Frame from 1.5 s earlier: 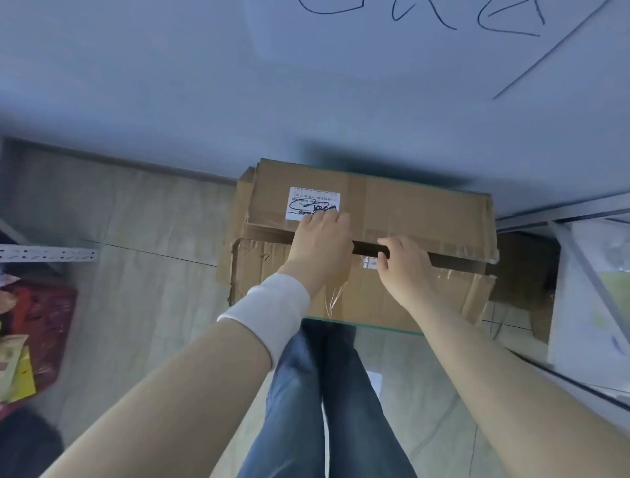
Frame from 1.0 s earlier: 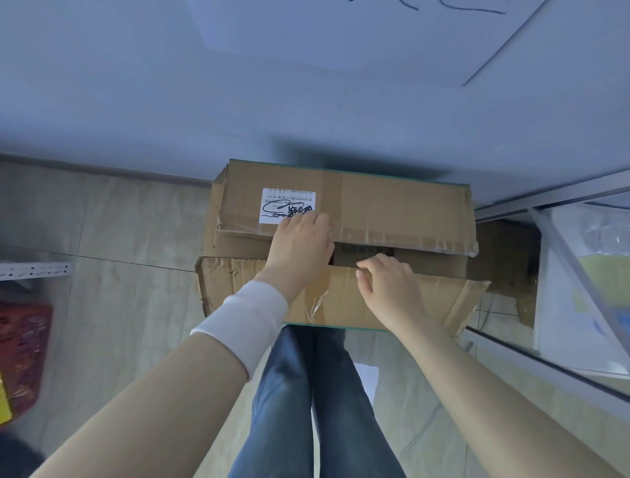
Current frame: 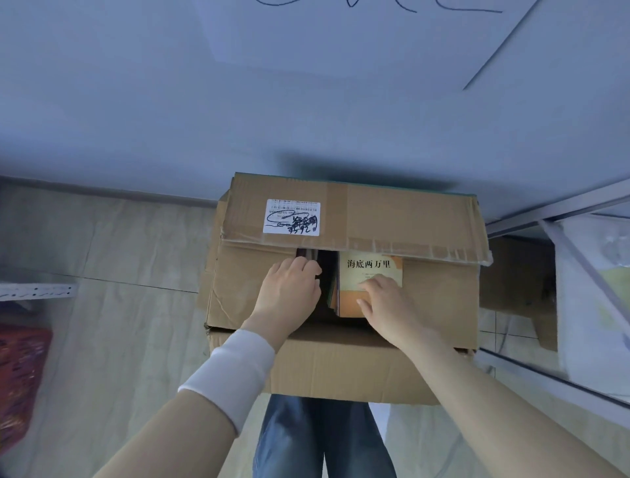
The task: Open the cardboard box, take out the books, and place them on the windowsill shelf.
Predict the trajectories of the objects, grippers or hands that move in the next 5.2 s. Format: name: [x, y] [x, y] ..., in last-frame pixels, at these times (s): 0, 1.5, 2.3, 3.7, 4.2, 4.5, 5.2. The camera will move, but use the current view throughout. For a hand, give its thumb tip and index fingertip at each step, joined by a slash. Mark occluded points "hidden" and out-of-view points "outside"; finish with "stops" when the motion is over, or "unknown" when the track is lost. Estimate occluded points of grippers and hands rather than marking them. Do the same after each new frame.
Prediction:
brown cardboard box: [345, 286] [338, 264] [344, 268] [351, 262] stops
stack of cream and orange books with blue picture (海底两万里): [368, 273] [368, 273] [368, 273] [368, 273] [374, 264] [373, 266] [392, 271]
left hand: [317, 272]/[318, 262] [241, 272]/[234, 272] [300, 242]/[298, 233] [413, 268]/[404, 252] [352, 248]/[330, 236] [347, 233]/[340, 235] [360, 233]/[363, 240]
right hand: [358, 294]/[356, 281] [350, 227]/[349, 215] [346, 272]/[348, 261] [503, 288]/[511, 263] [403, 279]/[417, 273] [395, 281]/[405, 280] [415, 289]/[415, 288]

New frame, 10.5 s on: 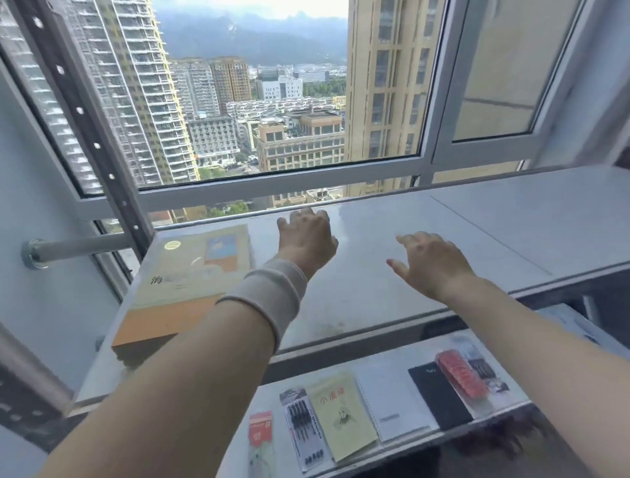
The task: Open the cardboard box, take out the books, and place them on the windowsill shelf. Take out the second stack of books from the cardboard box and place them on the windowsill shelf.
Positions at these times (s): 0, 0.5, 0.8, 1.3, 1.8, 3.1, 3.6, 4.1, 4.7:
left hand: [330, 234]/[319, 220] outside outside unknown
right hand: [388, 255]/[398, 234] outside unknown

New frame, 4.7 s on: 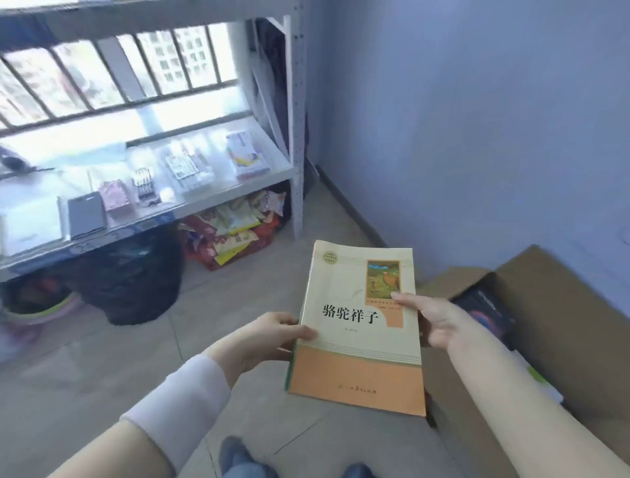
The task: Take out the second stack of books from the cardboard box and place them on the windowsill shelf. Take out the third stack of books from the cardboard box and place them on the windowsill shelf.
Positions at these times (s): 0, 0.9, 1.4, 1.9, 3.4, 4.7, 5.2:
stack of cream and orange books with green picture (骆驼祥子): [359, 320] outside outside outside outside hidden hidden
left hand: [314, 335]/[314, 336] outside outside outside outside [484, 255]/[491, 239] [609, 345]/[602, 332]
right hand: [385, 298]/[388, 303] outside outside outside outside [571, 344]/[620, 350] outside

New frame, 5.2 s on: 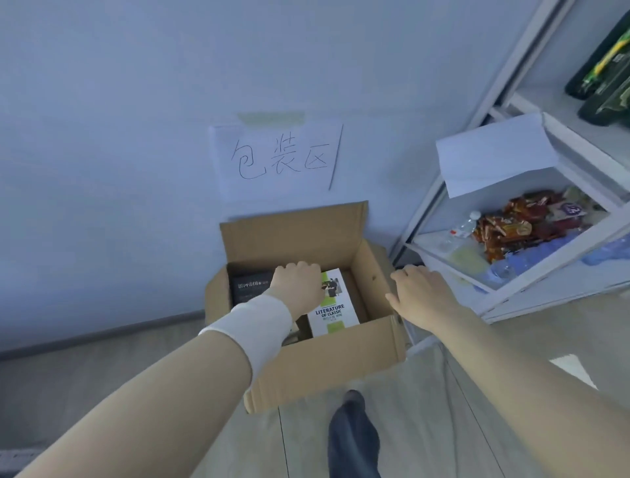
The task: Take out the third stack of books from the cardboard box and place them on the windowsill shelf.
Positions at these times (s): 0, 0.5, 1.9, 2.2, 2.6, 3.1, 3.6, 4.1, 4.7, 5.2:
stack of white and green Literature of Classic books: [330, 304] [330, 304] [331, 307] [334, 306] [338, 284] [328, 297] outside hidden hidden hidden
left hand: [319, 284]/[309, 274] [341, 292]/[329, 289] [314, 293]/[313, 299] [317, 288]/[313, 298] [320, 262]/[311, 277] [290, 294]/[286, 301] outside unknown
right hand: [386, 289]/[394, 272] [375, 276]/[376, 273] [344, 306]/[345, 308] [346, 305]/[346, 310] [356, 289]/[354, 290] [360, 290]/[354, 294] outside unknown

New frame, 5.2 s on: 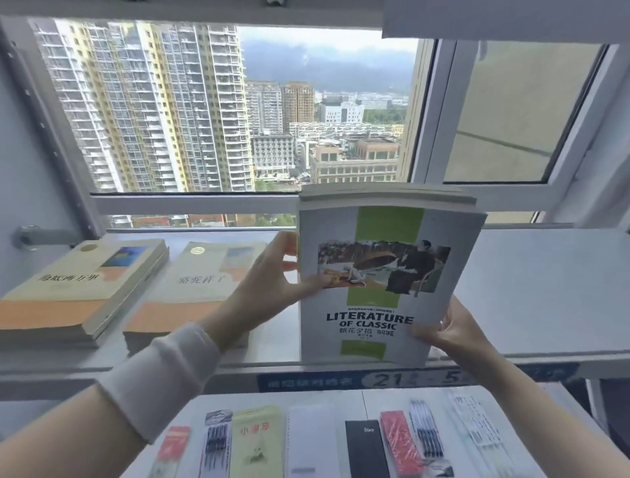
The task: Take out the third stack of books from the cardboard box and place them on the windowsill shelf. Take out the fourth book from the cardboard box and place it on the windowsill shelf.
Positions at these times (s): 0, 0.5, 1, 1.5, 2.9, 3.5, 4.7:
stack of white and green Literature of Classic books: [379, 281] [364, 256] [345, 283] [344, 290] hidden hidden hidden
left hand: [331, 278]/[312, 240] [324, 232]/[317, 228] [310, 264]/[305, 273] [309, 260]/[301, 277] unknown
right hand: [410, 335]/[409, 292] [405, 294]/[395, 290] [375, 285]/[374, 301] [364, 286]/[383, 310] unknown

